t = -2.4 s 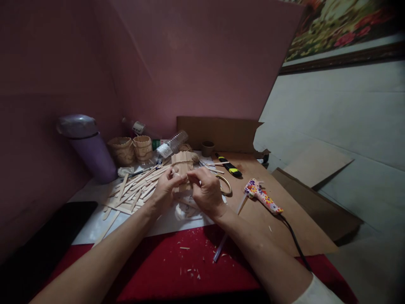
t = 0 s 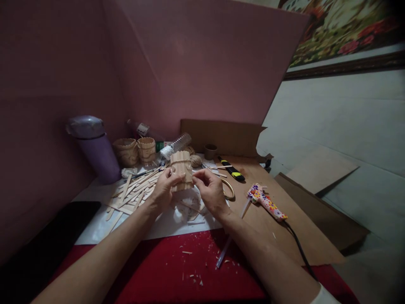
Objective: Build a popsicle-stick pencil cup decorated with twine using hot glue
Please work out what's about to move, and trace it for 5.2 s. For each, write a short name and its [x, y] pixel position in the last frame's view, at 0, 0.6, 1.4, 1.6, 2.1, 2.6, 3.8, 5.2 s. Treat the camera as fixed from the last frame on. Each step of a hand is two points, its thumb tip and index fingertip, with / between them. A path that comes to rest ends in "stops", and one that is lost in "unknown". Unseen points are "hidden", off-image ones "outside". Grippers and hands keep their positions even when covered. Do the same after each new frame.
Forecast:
popsicle-stick cup with twine bands: [182, 171] [184, 173] [185, 175] [187, 176] [188, 180] [187, 179] [188, 179] [183, 170]
left hand: [187, 173]/[184, 168] [190, 178]/[186, 170] [190, 179]/[190, 173] [189, 181]/[190, 177] [189, 183]/[195, 179] [188, 182]/[195, 180] [191, 182]/[193, 180] [184, 173]/[186, 168]
right hand: [193, 177]/[192, 179] [191, 178]/[194, 182] [188, 178]/[195, 183] [188, 179]/[197, 183] [189, 183]/[198, 184] [195, 184]/[197, 185] [194, 184]/[198, 185] [246, 179]/[247, 181]

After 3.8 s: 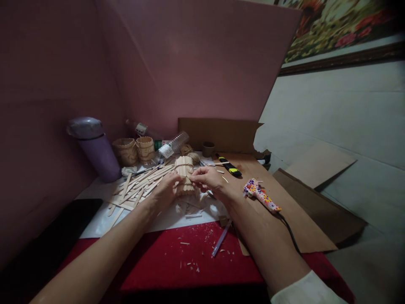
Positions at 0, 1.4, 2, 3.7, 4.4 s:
popsicle-stick cup with twine bands: [184, 176] [180, 167] [180, 168] [181, 169] [187, 171]
floral hot glue gun: [259, 193] [251, 191] [255, 189] [208, 182] [212, 184]
left hand: [187, 178]/[189, 176] [181, 170]/[183, 165] [181, 169]/[182, 166] [185, 171]/[183, 167] [188, 178]/[188, 167]
right hand: [190, 179]/[195, 181] [241, 175]/[243, 176] [254, 194]/[252, 185] [199, 190]/[208, 200] [203, 193]/[205, 204]

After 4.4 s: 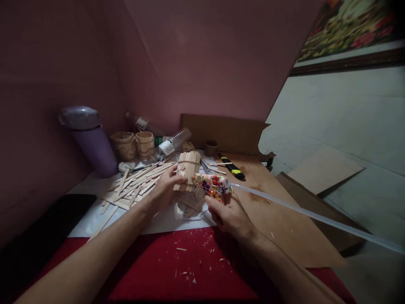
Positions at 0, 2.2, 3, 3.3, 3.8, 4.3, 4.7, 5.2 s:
popsicle-stick cup with twine bands: [187, 171] [188, 171] [188, 172] [182, 166] [171, 160] [167, 160] [171, 163] [188, 172]
floral hot glue gun: [215, 187] [216, 186] [249, 177] [267, 187] [265, 198] stops
left hand: [188, 178]/[189, 166] [189, 179]/[189, 166] [187, 178]/[188, 167] [182, 170]/[181, 162] [172, 164]/[170, 158] [171, 163]/[167, 159] [173, 166]/[170, 162] [187, 176]/[191, 171]
right hand: [204, 196]/[205, 208] [206, 194]/[213, 210] [236, 183]/[242, 199] [266, 192]/[265, 189] [212, 190]/[210, 193] [192, 190]/[191, 192] [195, 176]/[198, 179] [196, 175]/[197, 178]

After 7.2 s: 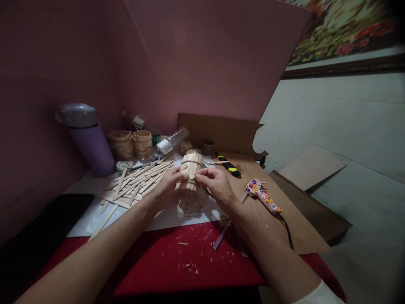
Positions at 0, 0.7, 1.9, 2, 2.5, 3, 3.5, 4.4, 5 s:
popsicle-stick cup with twine bands: [190, 173] [190, 172] [189, 171] [189, 171] [188, 170] [186, 168] [172, 159] [165, 158] [186, 168]
short thin popsicle-stick sliver: hidden hidden hidden hidden hidden hidden hidden [192, 179] [192, 170]
left hand: [192, 177]/[190, 171] [195, 177]/[192, 169] [193, 174]/[193, 167] [192, 170]/[194, 171] [191, 173]/[192, 170] [185, 167]/[193, 169] [172, 158]/[174, 156] [168, 155]/[169, 154] [189, 170]/[190, 164]
right hand: [194, 176]/[196, 178] [194, 176]/[195, 177] [196, 168]/[199, 175] [197, 168]/[200, 175] [196, 167]/[197, 174] [205, 162]/[200, 172] [207, 163]/[205, 171] [192, 181]/[193, 182] [193, 170]/[196, 176]

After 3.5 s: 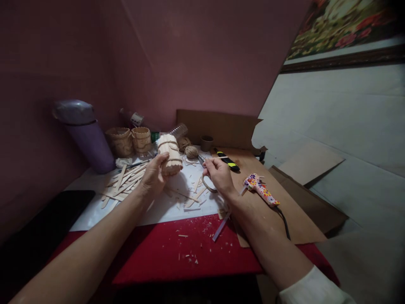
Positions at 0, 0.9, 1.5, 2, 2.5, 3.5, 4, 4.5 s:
popsicle-stick cup with twine bands: [170, 155] [163, 154] [184, 163] stops
short thin popsicle-stick sliver: hidden [191, 175] [190, 165] [191, 168] stops
left hand: [170, 154]/[173, 152] [166, 150]/[167, 150] [187, 165]/[188, 160] [186, 166]/[187, 160] [188, 166]/[187, 161] [189, 168]/[186, 163] [187, 168]/[186, 165] [191, 169]/[185, 165]
right hand: [205, 158]/[203, 166] [191, 176]/[192, 177] [191, 165]/[195, 172] [191, 167]/[196, 175] [190, 169]/[194, 174] [192, 171]/[191, 172] stops

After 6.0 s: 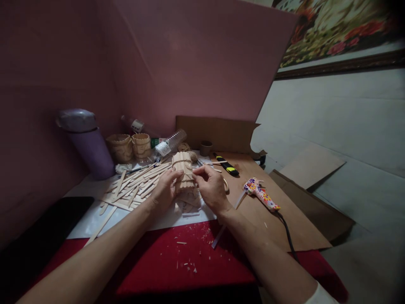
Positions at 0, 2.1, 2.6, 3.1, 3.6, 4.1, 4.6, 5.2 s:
gold-handled scissors: [225, 183] [225, 183] [225, 183] [225, 183] [225, 183] [209, 178] [212, 178] [196, 186]
short thin popsicle-stick sliver: [192, 173] [189, 176] [190, 177] [200, 166] [195, 167] [180, 163] [180, 163] [173, 158]
right hand: [194, 175]/[192, 175] [191, 176]/[192, 178] [191, 177]/[192, 179] [200, 167]/[201, 169] [195, 168]/[198, 169] [212, 176]/[211, 175] [210, 179]/[213, 175] [189, 188]/[189, 188]

